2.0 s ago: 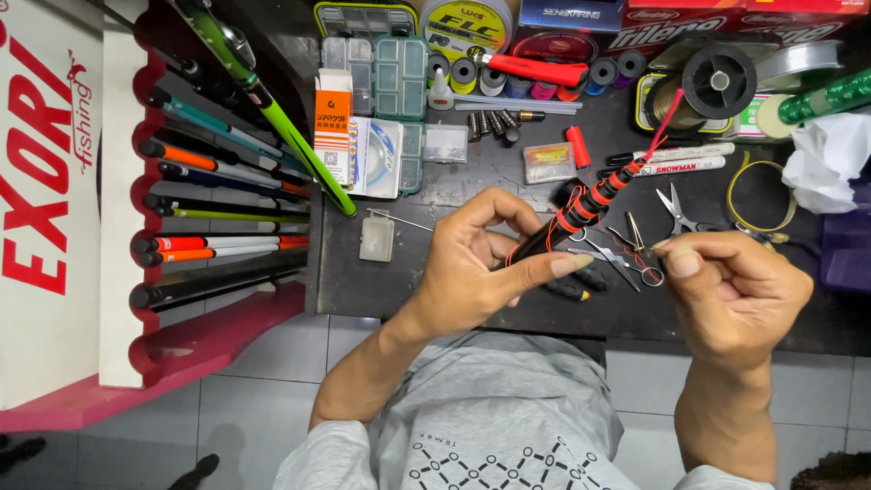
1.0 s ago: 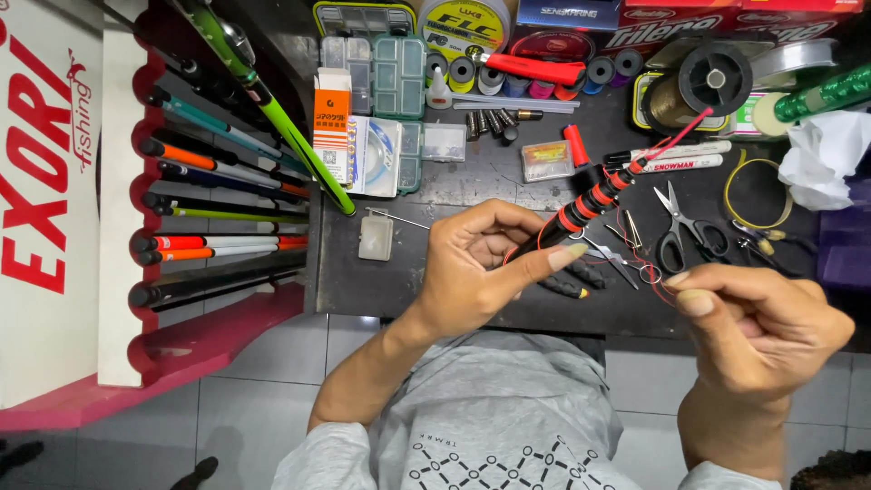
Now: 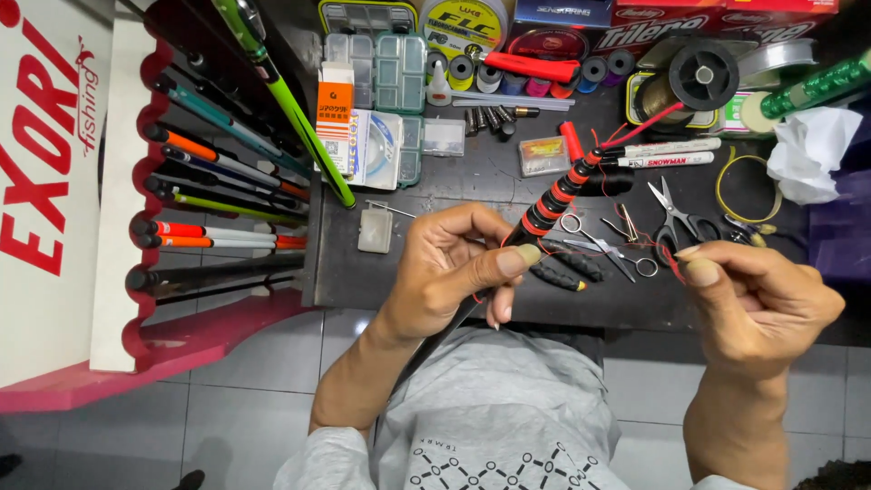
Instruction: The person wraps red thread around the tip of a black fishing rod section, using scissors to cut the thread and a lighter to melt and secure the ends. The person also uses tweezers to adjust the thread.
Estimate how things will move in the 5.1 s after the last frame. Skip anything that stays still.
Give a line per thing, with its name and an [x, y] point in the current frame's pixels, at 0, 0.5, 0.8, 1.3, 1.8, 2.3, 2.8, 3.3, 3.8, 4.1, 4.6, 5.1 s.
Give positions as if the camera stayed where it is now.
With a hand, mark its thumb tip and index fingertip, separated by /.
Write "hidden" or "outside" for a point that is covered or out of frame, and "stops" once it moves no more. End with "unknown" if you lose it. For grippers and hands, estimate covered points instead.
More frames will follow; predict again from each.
black fishing rod with red wraps: [528, 230] [536, 256] [537, 259] [535, 259] [559, 276] [570, 289] [556, 261] [562, 272] [544, 247] [549, 261] [551, 248] [555, 253]
loose red thread: [640, 253] [645, 278] [642, 282] [638, 283] [632, 288] [631, 290] [650, 282] [622, 280] [636, 278] [617, 281] [613, 278] [611, 272]
left hand: [522, 259]/[514, 258] [520, 282]/[528, 283] [516, 284]/[526, 279] [523, 287]/[524, 281] [538, 289]/[563, 306] [556, 309]/[549, 316] [553, 294]/[535, 279] [551, 296]/[555, 280] [551, 279]/[534, 249] [542, 289]/[531, 265] [554, 279]/[536, 255] [546, 277]/[542, 263]
right hand: [694, 255]/[699, 252] [697, 277]/[697, 271] [688, 281]/[689, 275] [681, 282]/[684, 276] [661, 284]/[663, 278] [653, 294]/[656, 289] [677, 311]/[679, 303] [647, 290]/[649, 283] [658, 306]/[664, 301] [644, 290]/[646, 285] [639, 294]/[640, 288] [635, 282]/[637, 277]

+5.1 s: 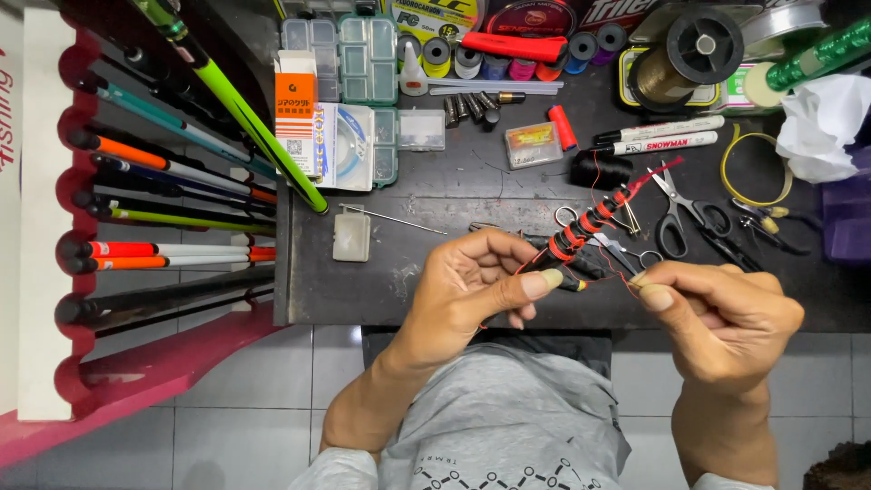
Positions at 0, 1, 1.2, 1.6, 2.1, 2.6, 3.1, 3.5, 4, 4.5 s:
black fishing rod with red wraps: [553, 255] [586, 289] [593, 302] [585, 309] [571, 289] [585, 295] [578, 280] [578, 274] [573, 279] [578, 289]
loose red thread: [618, 272] [607, 264] [570, 271] [547, 318] [546, 297] [556, 303] [530, 323] [507, 268] [562, 262] [562, 262]
left hand: [543, 284]/[538, 267] [568, 310]/[568, 324] [563, 312]/[590, 334] [576, 338]/[592, 336] [580, 328]/[550, 301] [579, 330]/[581, 300] [533, 304]/[546, 296] [476, 262]/[461, 283] [541, 326]/[518, 243] [579, 312]/[582, 261]
right hand: [647, 283]/[648, 277] [630, 293]/[634, 283] [625, 310]/[610, 277] [621, 315]/[595, 279] [623, 297]/[628, 262] [621, 293]/[598, 263] [623, 268]/[601, 248] [620, 264]/[600, 240] [617, 270]/[591, 246] [619, 287]/[591, 244]

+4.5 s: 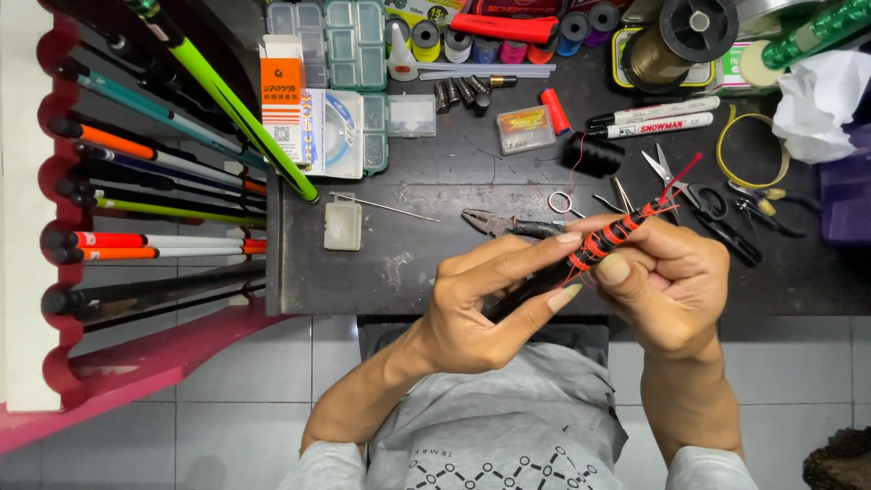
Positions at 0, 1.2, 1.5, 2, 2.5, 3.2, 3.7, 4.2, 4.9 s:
black fishing rod with red wraps: [566, 268] [459, 210] [463, 212] [475, 202] [476, 204] [479, 213] [502, 229] [528, 257] [529, 242]
black-handled scissors: [672, 184] [676, 177] [691, 204] [531, 279] [523, 261] [669, 190] [636, 179] stops
left hand: [567, 292]/[568, 239] [459, 224]/[450, 202] [460, 225]/[455, 204] [468, 223]/[473, 202] [474, 227]/[475, 201] [473, 237]/[468, 211] [496, 257]/[489, 224] [519, 285]/[515, 248] [506, 265]/[515, 244]
right hand: [607, 265]/[580, 224] [677, 214]/[698, 173] [669, 218]/[715, 172] [578, 327]/[504, 299] [556, 305]/[489, 282] [666, 225]/[681, 186] [619, 210]/[621, 186] [534, 280]/[525, 285] [532, 269]/[591, 239]

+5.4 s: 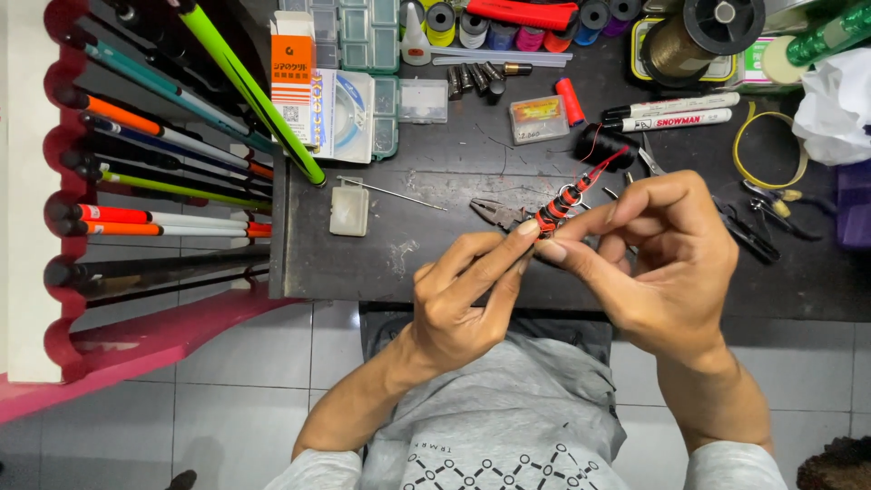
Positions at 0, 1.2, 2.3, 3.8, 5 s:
black fishing rod with red wraps: [540, 227] [543, 226] [550, 227] [546, 213] [444, 175]
left hand: [517, 252]/[528, 230] [518, 247]/[532, 229] [521, 246]/[536, 231] [530, 250]/[532, 215] [445, 204]/[430, 169]
right hand: [549, 244]/[623, 226] [556, 232]/[547, 220] [570, 238]/[569, 197] [552, 273]/[523, 264] [450, 236]/[460, 222]

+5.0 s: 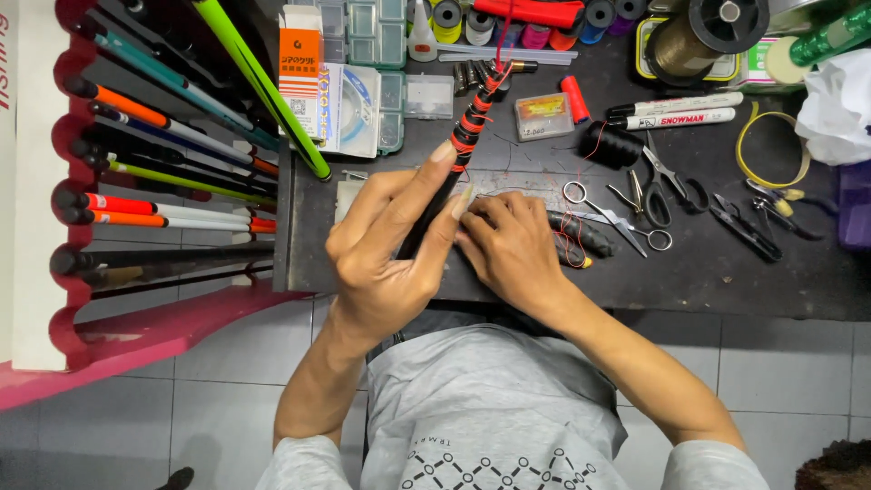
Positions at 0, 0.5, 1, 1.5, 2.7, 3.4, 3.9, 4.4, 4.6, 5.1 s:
black fishing rod with red wraps: [455, 163] [449, 185] [473, 189] [461, 217] [559, 125] [657, 31] outside outside outside [668, 6]
slim silver ring-handled scissors: [616, 220] [616, 220] [611, 211] [629, 203] hidden hidden outside outside hidden hidden
left hand: [454, 193]/[441, 156] [465, 205]/[417, 147] [483, 218]/[480, 196] [472, 247]/[459, 227] [580, 171]/[559, 115] [668, 85]/[653, 34] [671, 32]/[664, 4] [670, 26]/[670, 24] [670, 36]/[681, 21] [682, 44]/outside
right hand: [455, 230]/[465, 217] [536, 210]/[544, 196] [609, 225]/[624, 210] [637, 229]/[648, 217] [757, 240]/[687, 316] outside outside outside outside outside

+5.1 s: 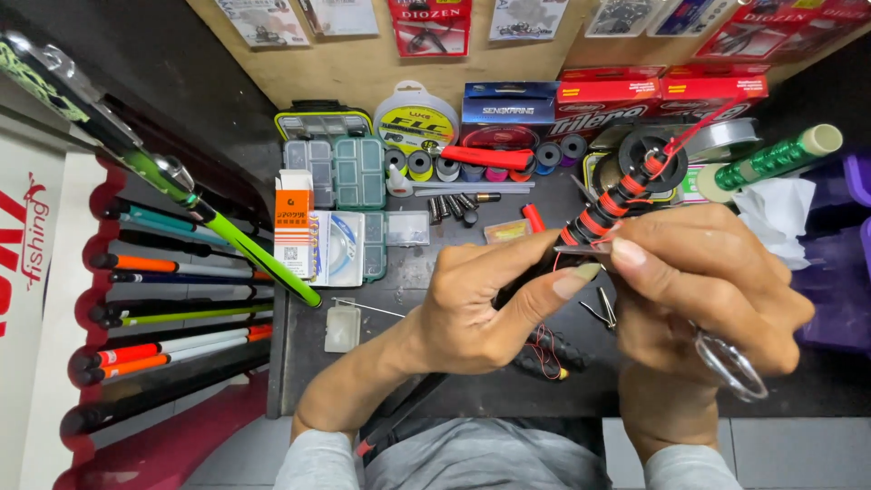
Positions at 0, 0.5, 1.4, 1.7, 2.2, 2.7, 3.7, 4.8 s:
black fishing rod with red wraps: [558, 252] [551, 235] [561, 237] [562, 243] [567, 246] [560, 237] [558, 229] [558, 237]
slim silver ring-handled scissors: [687, 327] [674, 304] [676, 315] [685, 308] [684, 328] [686, 307] [670, 302] [684, 280]
left hand: [570, 284]/[587, 232] [567, 270]/[569, 214] [565, 264]/[573, 225] [567, 281]/[562, 224] [575, 280]/[559, 224] [564, 264]/[574, 224] [557, 249]/[546, 207] [561, 264]/[566, 215]
right hand: [633, 236]/[614, 256] [593, 228]/[610, 234] [633, 235]/[607, 246] [602, 237]/[620, 250] [640, 253]/[617, 257] [602, 235]/[611, 241] [603, 223]/[599, 236] [602, 222]/[628, 230]

